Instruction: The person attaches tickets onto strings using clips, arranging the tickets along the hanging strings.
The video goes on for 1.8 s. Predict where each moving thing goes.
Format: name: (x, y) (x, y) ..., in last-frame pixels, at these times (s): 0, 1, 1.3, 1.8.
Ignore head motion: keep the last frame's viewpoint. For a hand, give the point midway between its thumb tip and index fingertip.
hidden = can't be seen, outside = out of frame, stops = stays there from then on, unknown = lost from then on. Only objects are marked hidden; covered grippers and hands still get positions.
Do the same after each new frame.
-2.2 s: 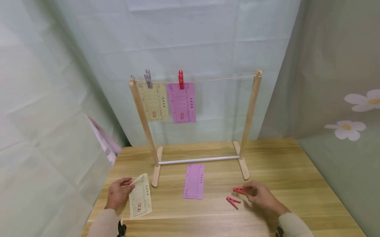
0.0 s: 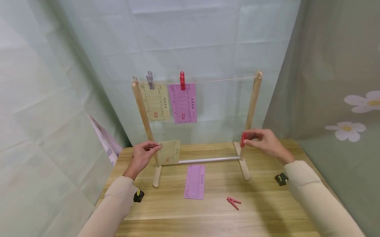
yellow paper ticket: (169, 152) (189, 133) (195, 129) (205, 118)
red clothespin: (243, 140) (242, 115) (240, 107) (235, 96)
left hand: (153, 147) (173, 126) (179, 121) (188, 108)
right hand: (238, 139) (237, 114) (235, 105) (230, 94)

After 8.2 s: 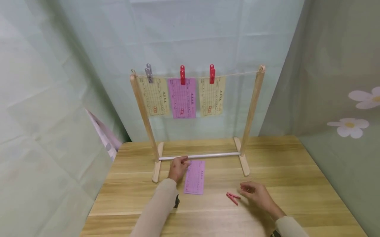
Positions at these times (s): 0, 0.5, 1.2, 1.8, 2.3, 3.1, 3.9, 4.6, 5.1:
purple paper ticket: (195, 177) (195, 177) (194, 181) (194, 182) (194, 181) (198, 172) (203, 163) (208, 153) (211, 148)
red clothespin: (233, 197) (233, 197) (233, 196) (235, 195) (243, 187) (243, 175) (246, 166) (248, 157) (246, 151)
left hand: (182, 161) (183, 165) (182, 166) (183, 169) (184, 167) (185, 160) (190, 154) (194, 144) (196, 139)
right hand: (234, 190) (232, 198) (231, 199) (233, 195) (237, 184) (236, 175) (240, 165) (241, 158) (239, 152)

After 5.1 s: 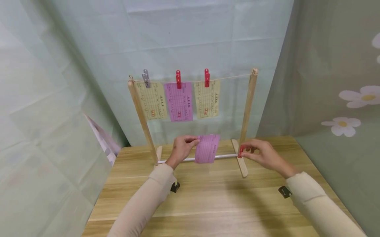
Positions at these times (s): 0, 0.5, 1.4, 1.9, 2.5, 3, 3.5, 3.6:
purple paper ticket: (207, 149) (209, 142) (214, 132) (216, 123) (223, 111) (226, 103) (230, 101) (231, 100)
red clothespin: (241, 151) (239, 146) (241, 131) (242, 118) (243, 102) (246, 91) (245, 78) (245, 76)
left hand: (193, 141) (195, 134) (200, 123) (203, 113) (209, 103) (211, 96) (215, 89) (216, 88)
right hand: (235, 153) (234, 146) (236, 131) (237, 117) (239, 100) (242, 89) (241, 75) (241, 73)

